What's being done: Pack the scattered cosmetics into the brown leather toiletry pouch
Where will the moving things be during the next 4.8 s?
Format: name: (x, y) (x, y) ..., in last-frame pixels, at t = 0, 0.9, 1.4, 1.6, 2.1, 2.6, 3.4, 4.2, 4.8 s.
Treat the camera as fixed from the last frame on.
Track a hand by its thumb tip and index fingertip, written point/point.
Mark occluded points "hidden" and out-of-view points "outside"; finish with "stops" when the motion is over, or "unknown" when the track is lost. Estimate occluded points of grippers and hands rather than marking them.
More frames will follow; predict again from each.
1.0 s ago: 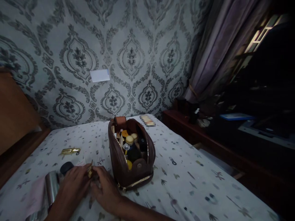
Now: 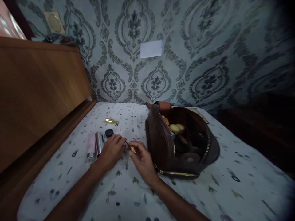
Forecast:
gold-capped makeup applicator wand: (132, 149) (135, 146) (135, 145) (134, 146) (134, 146) (135, 146) (136, 147) (137, 146) (139, 146)
left hand: (125, 144)/(127, 143) (106, 139)/(103, 131) (96, 130)/(98, 125) (95, 131)/(97, 127) (98, 132)/(100, 130) (115, 138)/(117, 134) (125, 146)/(126, 145) (119, 150)/(126, 145) (122, 150)/(128, 147)
right hand: (130, 151)/(128, 145) (133, 146)/(132, 142) (132, 147)/(132, 143) (132, 147)/(132, 143) (133, 147)/(133, 143) (133, 149)/(132, 144) (133, 151)/(132, 144) (136, 151)/(135, 144) (138, 152)/(137, 145)

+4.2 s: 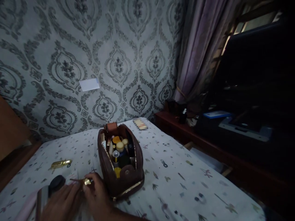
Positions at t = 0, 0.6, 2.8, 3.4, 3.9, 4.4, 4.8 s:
gold-capped makeup applicator wand: (86, 182) (85, 182) (84, 181) (81, 181) (67, 184) (69, 169) (93, 142)
left hand: (68, 199)/(78, 187) (76, 196)/(84, 187) (91, 188)/(96, 176) (92, 188)/(95, 174) unknown
right hand: (85, 189)/(84, 180) (85, 190)/(82, 182) (84, 187)/(82, 177) (79, 187)/(79, 176) (67, 192)/(61, 179) (66, 175)/(64, 162) (88, 148)/(92, 139)

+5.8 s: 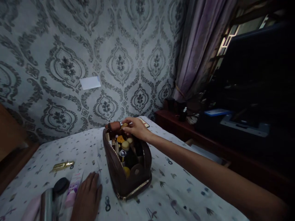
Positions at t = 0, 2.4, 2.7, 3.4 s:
right hand: (123, 129)/(121, 125) (120, 138)/(118, 136) (119, 137)/(117, 135) (117, 139)/(118, 136)

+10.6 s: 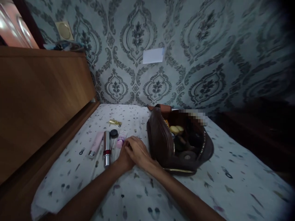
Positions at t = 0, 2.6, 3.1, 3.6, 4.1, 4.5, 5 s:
small jar with black lid: (114, 134) (120, 145) (121, 144) (127, 137) (131, 133) (133, 135) (136, 137)
right hand: (127, 147)/(125, 145) (120, 144)/(119, 139) (121, 144)/(120, 139) (128, 139)/(128, 130) (140, 129)/(136, 132) (140, 129)/(137, 135) (143, 138)/(139, 138)

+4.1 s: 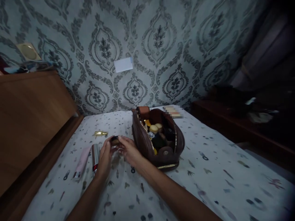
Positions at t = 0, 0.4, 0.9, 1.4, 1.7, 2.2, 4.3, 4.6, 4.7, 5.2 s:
small jar with black lid: (115, 141) (116, 143) (119, 145) (120, 150) (120, 149) (120, 150) hidden (124, 145) (125, 142) (142, 133)
left hand: (109, 141)/(114, 137) (116, 144)/(117, 138) (115, 144)/(119, 139) (119, 146)/(122, 142) stops
right hand: (118, 137)/(118, 140) (121, 136)/(120, 142) (123, 145)/(122, 146) (123, 151)/(124, 148) (123, 153)/(125, 149) (124, 152)/(124, 148) (119, 172)/(115, 158) (119, 172)/(115, 160) (118, 172)/(114, 161) (118, 172)/(113, 163)

